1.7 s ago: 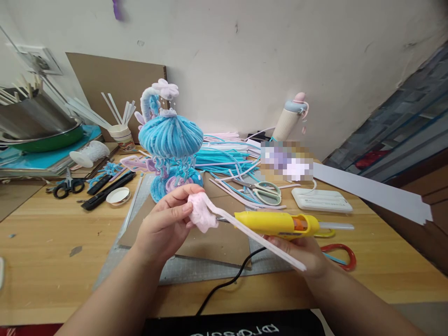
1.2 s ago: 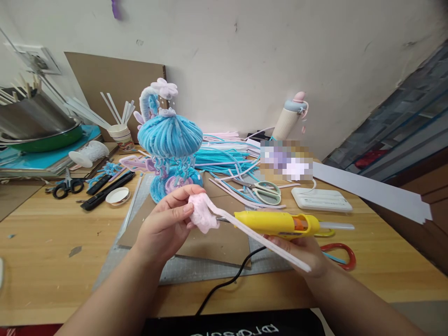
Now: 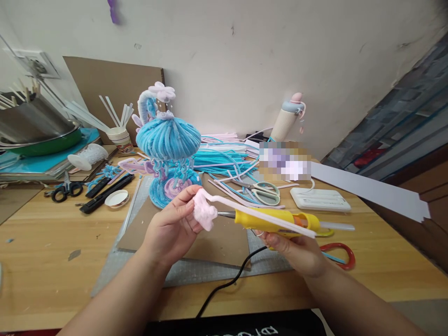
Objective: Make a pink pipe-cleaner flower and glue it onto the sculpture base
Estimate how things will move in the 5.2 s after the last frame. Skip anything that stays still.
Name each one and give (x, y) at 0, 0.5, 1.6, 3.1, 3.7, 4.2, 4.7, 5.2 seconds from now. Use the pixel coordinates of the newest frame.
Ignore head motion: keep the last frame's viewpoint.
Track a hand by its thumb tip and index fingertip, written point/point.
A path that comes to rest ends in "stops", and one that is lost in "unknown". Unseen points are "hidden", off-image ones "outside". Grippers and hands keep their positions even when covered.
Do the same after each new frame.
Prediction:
pink pipe-cleaner flower with stem: (204, 211) (204, 211) (203, 214) (221, 223) (222, 224) (222, 224) (222, 223) (225, 228)
yellow hot glue gun: (276, 222) (275, 221) (229, 229) (237, 248) stops
left hand: (198, 203)/(200, 189) (197, 203)/(199, 189) (194, 208)/(196, 192) (217, 217)/(218, 205) (216, 217)/(219, 205) (216, 216)/(218, 205) (216, 216)/(219, 204) (225, 229)/(230, 206)
right hand: (262, 236)/(256, 233) (260, 236)/(252, 229) (234, 221)/(244, 237) (244, 223)/(240, 222) (242, 225)/(239, 225) (247, 229)/(237, 228) (247, 232)/(235, 229) (250, 224)/(239, 226)

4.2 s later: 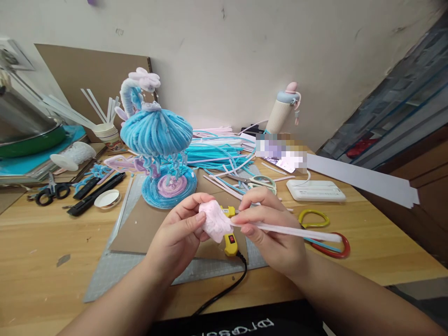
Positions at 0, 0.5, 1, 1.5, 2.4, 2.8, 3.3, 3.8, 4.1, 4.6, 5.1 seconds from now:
pink pipe-cleaner flower with stem: (216, 221) (216, 221) (219, 226) (219, 226) (219, 227) (219, 227) (218, 226) (214, 226) (215, 243) (213, 255) (190, 222)
left hand: (209, 214)/(211, 201) (209, 213)/(212, 200) (219, 227)/(224, 203) (222, 226)/(229, 219) (223, 226)/(230, 219) (221, 223)/(231, 219) (223, 228)/(228, 223) (224, 236)/(220, 207) (220, 256)/(218, 220) (214, 263)/(211, 244) (205, 225)/(183, 209)
right hand: (242, 225)/(232, 225) (242, 229)/(230, 226) (245, 220)/(233, 223) (243, 231)/(231, 220) (234, 226)/(231, 221) (232, 229)/(229, 218) (232, 231)/(232, 216) (233, 237)/(237, 209) (231, 264)/(234, 219) (230, 258)/(233, 230) (231, 268)/(241, 244)

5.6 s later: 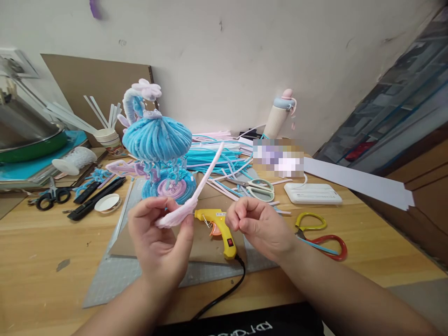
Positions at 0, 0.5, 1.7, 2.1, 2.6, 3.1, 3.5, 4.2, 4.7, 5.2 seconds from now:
pink pipe-cleaner flower with stem: (176, 216) (181, 215) (221, 216) (214, 222) (214, 224) (215, 226) (216, 223) (224, 228) (231, 248) (232, 252)
left hand: (191, 213)/(168, 203) (194, 215)/(172, 203) (213, 227)/(204, 210) (217, 213)/(211, 214) (219, 215)/(211, 216) (220, 217)/(214, 217) (221, 218)/(215, 216) (216, 214)/(217, 217) (220, 239)/(221, 218) (222, 241)/(223, 230)
right hand: (241, 228)/(243, 221) (240, 201)/(238, 207) (223, 215)/(223, 219) (226, 221)/(227, 208) (227, 221)/(222, 214) (227, 222)/(223, 216) (222, 229)/(223, 216) (225, 223)/(229, 215) (233, 240)/(234, 229) (233, 246)/(236, 234)

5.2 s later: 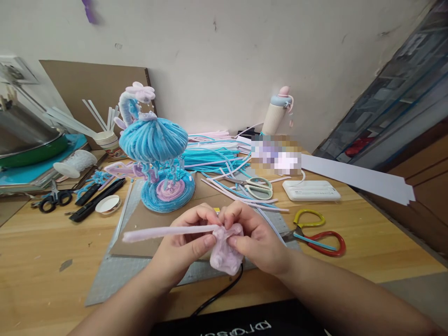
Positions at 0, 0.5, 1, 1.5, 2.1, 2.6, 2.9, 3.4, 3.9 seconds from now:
pink pipe-cleaner flower with stem: (226, 249) (225, 249) (224, 247) (224, 247) (224, 247) (224, 243) (224, 219) (216, 217) (215, 215)
left hand: (216, 238)/(218, 228) (216, 235)/(218, 230) (216, 234)/(213, 229) (217, 232)/(214, 232) (217, 235)/(213, 233) (215, 230)/(212, 229) (220, 222)/(216, 208) (219, 215)/(216, 212) (214, 213)/(215, 193)
right hand: (228, 243)/(230, 232) (228, 242)/(228, 231) (227, 241)/(228, 231) (227, 242)/(228, 230) (226, 241)/(228, 230) (228, 237)/(228, 229) (233, 221)/(231, 220) (226, 228)/(215, 223) (225, 228)/(208, 221)

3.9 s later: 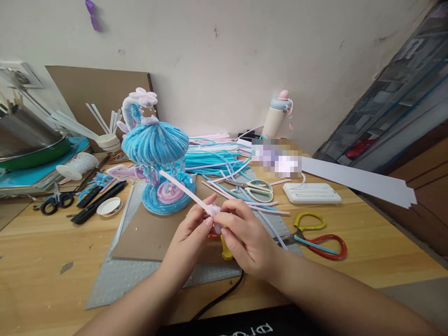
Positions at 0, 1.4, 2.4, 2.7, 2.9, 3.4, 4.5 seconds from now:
pink pipe-cleaner flower with stem: (216, 217) (220, 226) (221, 228) (220, 226) (219, 226) (220, 225) (214, 217)
left hand: (214, 216)/(215, 196) (222, 221)/(227, 208) (222, 221)/(228, 209) (221, 220)/(226, 208) (222, 220)/(226, 209) (220, 218)/(223, 206) (215, 225)/(216, 205)
right hand: (225, 230)/(209, 223) (223, 226)/(225, 215) (233, 221)/(233, 215) (230, 227)/(233, 216) (224, 226)/(228, 216) (232, 217)/(231, 224) (224, 222)/(223, 228)

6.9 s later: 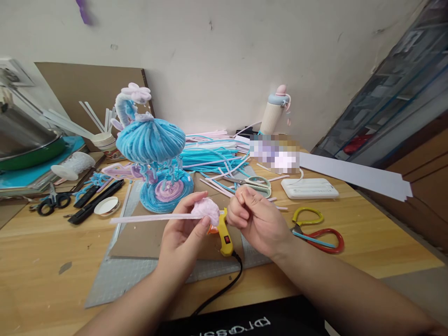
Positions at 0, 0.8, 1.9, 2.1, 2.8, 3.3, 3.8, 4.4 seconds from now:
pink pipe-cleaner flower with stem: (206, 213) (217, 227) (220, 213) (218, 214) (219, 216) (218, 216) (217, 215) (206, 207)
left hand: (210, 216)/(208, 196) (206, 217)/(225, 201) (219, 219)/(213, 205) (217, 218)/(212, 202) (217, 219)/(214, 202) (217, 221)/(215, 203) (221, 219)/(214, 201) (207, 211)/(197, 194)
right hand: (241, 188)/(246, 205) (248, 177)/(249, 180) (215, 219)/(218, 219) (220, 213)/(218, 218) (220, 215)/(219, 207) (220, 215)/(216, 207) (220, 216)/(215, 207) (285, 210)/(278, 209)

